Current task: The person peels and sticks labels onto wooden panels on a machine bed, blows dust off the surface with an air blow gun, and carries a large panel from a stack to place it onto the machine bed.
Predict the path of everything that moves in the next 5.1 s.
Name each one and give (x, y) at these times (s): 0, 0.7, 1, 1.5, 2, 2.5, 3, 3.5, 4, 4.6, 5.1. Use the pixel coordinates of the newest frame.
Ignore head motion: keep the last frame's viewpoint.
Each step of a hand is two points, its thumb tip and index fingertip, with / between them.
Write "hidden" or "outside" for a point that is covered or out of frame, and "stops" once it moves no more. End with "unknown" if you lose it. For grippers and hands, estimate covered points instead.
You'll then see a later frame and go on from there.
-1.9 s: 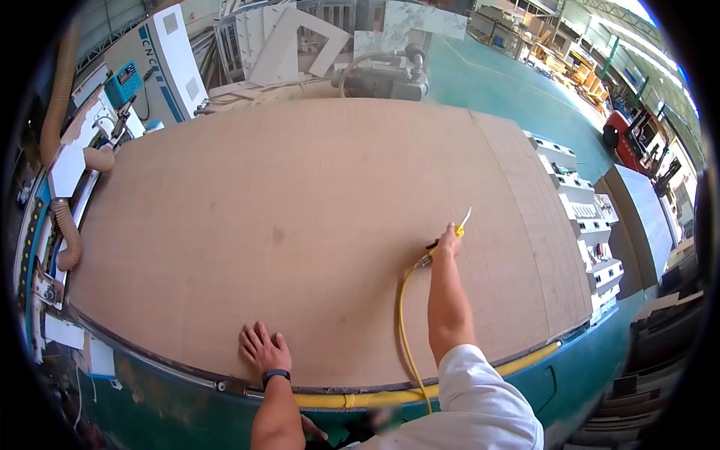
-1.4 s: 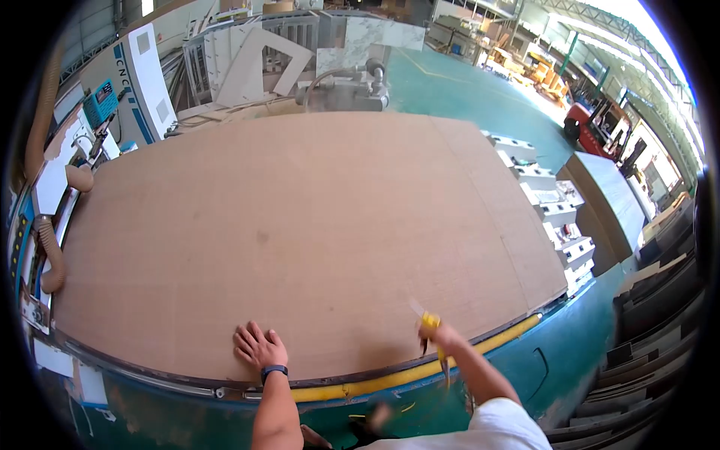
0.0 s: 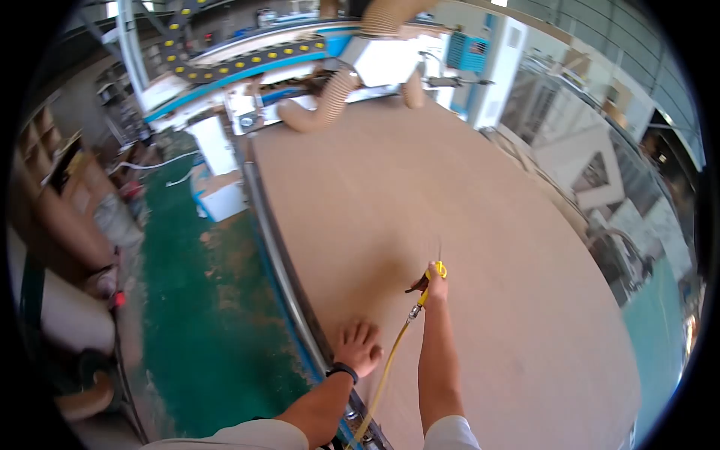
yellow air blow gun with hose: (435, 273) (420, 371) (394, 436) outside outside outside outside outside hidden hidden hidden
left hand: (378, 349)/(372, 327) (379, 352)/(376, 331) (380, 354)/(378, 335) (391, 444)/(400, 434) unknown
right hand: (433, 263)/(426, 275) (413, 375)/(408, 380) outside outside unknown

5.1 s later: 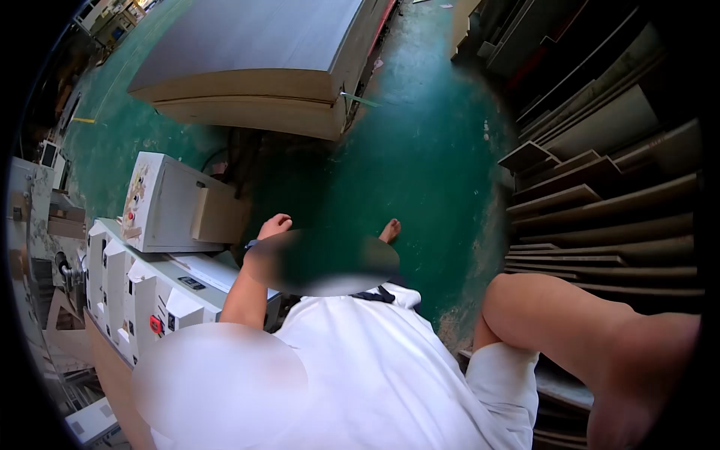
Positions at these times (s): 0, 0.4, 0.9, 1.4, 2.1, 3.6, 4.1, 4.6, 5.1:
large dark grey wooden panel: (259, 34) (259, 34) outside (272, 4) outside (259, 11) (257, 7) (224, 21) (218, 68)
left hand: (290, 223)/(289, 219) (308, 164)/(305, 164) (326, 46)/(317, 37) (332, 46)/(313, 36) (279, 48)/(265, 44) (244, 91)/(248, 93) (251, 64)/(253, 68) (219, 106)/(222, 107) (213, 228)/(215, 224)

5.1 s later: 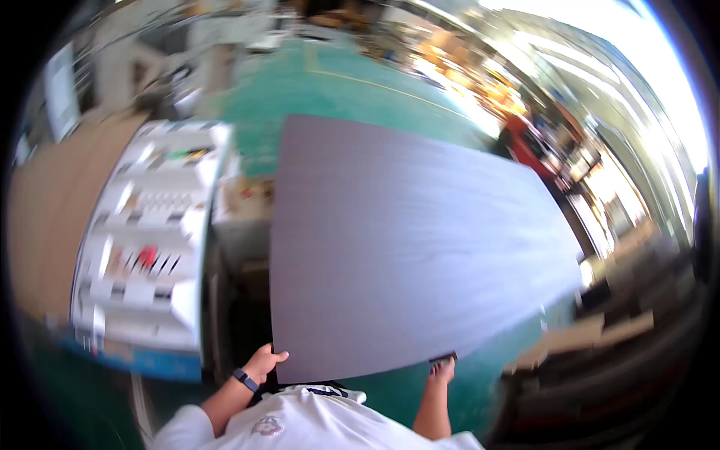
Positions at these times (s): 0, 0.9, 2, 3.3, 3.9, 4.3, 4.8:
large dark grey wooden panel: (416, 242) (284, 374) (106, 345) (92, 348) (223, 385) (340, 261) (340, 261)
left hand: (289, 353)/(290, 347) outside (64, 377)/(70, 381) (54, 338)/(56, 330) (97, 357)/(96, 345) (98, 339)/(97, 327) (377, 400)/(375, 386)
right hand: (453, 355)/(445, 355) (381, 431)/(382, 424) (213, 448)/(211, 442) (84, 415)/(95, 419) unknown

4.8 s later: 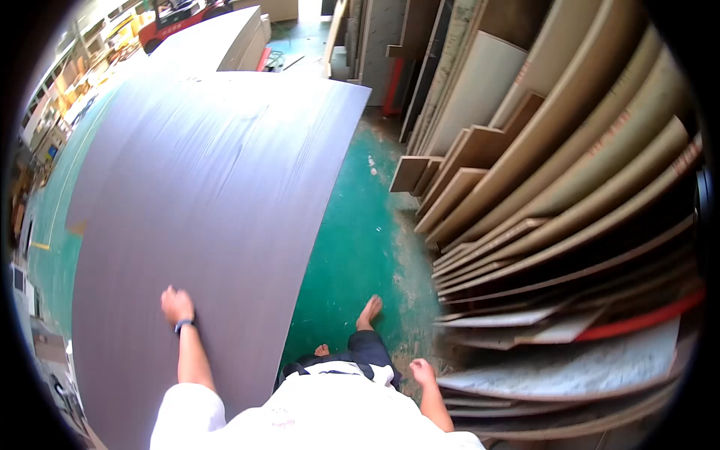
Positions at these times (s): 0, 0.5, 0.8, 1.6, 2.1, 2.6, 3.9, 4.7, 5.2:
large dark grey wooden panel: (197, 236) (197, 236) (197, 236) (197, 236) (197, 236) (197, 236) (186, 124) (198, 43) (228, 8)
left hand: (178, 292)/(170, 288) (261, 183)/(253, 175) (259, 175)/(250, 168) (281, 98)/(271, 100) (295, 90)/(285, 91) (285, 98)/(278, 101) (326, 92)/(327, 103) (304, 43)/(293, 46) (301, 12)/(292, 10)
right hand: (410, 364)/(413, 361) (433, 251)/(433, 251) (402, 143)/(403, 143) (374, 86)/(374, 88) (318, 75)/(316, 79) (306, 59)/(305, 62) (198, 70)/(200, 74) (198, 44)/(193, 52) (187, 20)/(178, 25)

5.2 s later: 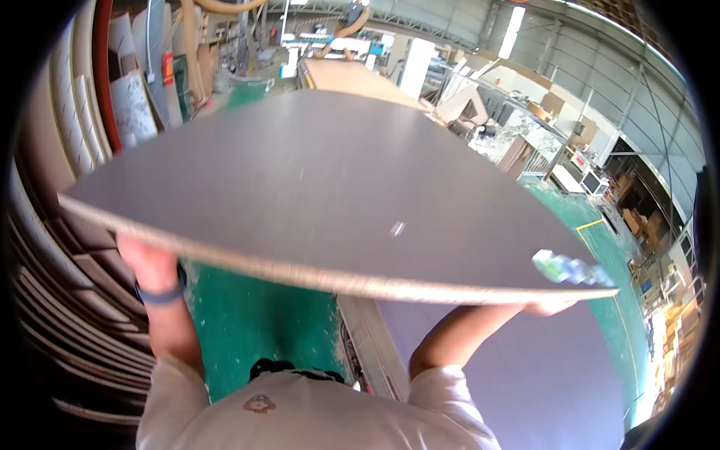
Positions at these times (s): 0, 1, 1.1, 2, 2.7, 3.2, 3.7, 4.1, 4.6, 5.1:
large dark grey wooden panel: (332, 174) (385, 47) (390, 54) (371, 47) (355, 85) (361, 115) (362, 112) (371, 116) (371, 117) (378, 114)
left hand: (123, 208)/(135, 186) (166, 51)/(171, 41) (189, 45)/(188, 37) (280, 12)/(270, 9) (277, 67)/(278, 64) (307, 131)/(312, 133) (320, 127)/(320, 123) (327, 132)/(327, 129) (344, 142)/(341, 138) (360, 138)/(354, 137)
right hand: (595, 292)/(598, 275) outside (420, 1)/outside (412, 27)/(421, 26) (400, 82)/(402, 75) (408, 148)/(405, 151) (407, 142)/(413, 141) (411, 145)/(418, 146) (423, 146)/(429, 145) (428, 142)/(428, 144)

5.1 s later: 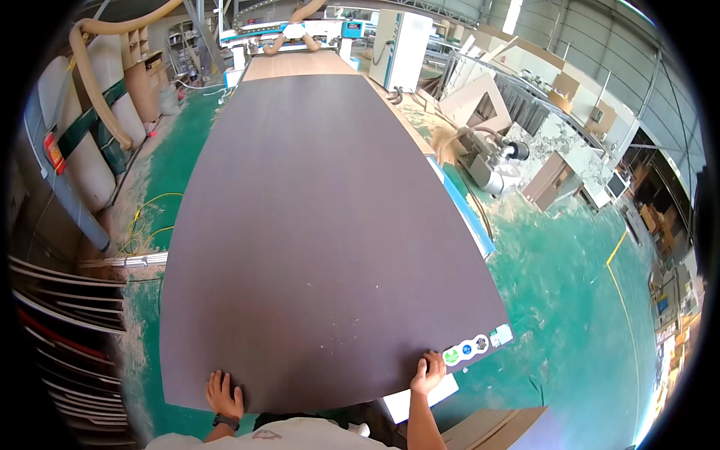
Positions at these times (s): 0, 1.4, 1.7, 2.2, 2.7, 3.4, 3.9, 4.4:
large dark grey wooden panel: (315, 202) (286, 107) stops
left hand: (236, 390)/(226, 377) (190, 286)/(187, 278) (184, 359)/(182, 355) (158, 346)/(159, 341) (127, 397)/(128, 402) (117, 288)/(119, 290) (113, 248)/(114, 251) (127, 201)/(128, 203)
right hand: (423, 360)/(425, 356) (393, 351)/(398, 351) (385, 398)/(392, 395) (276, 404)/(282, 397) (157, 317)/(159, 312) (197, 197)/(203, 187) (196, 195)/(202, 188) (198, 175)/(203, 173)

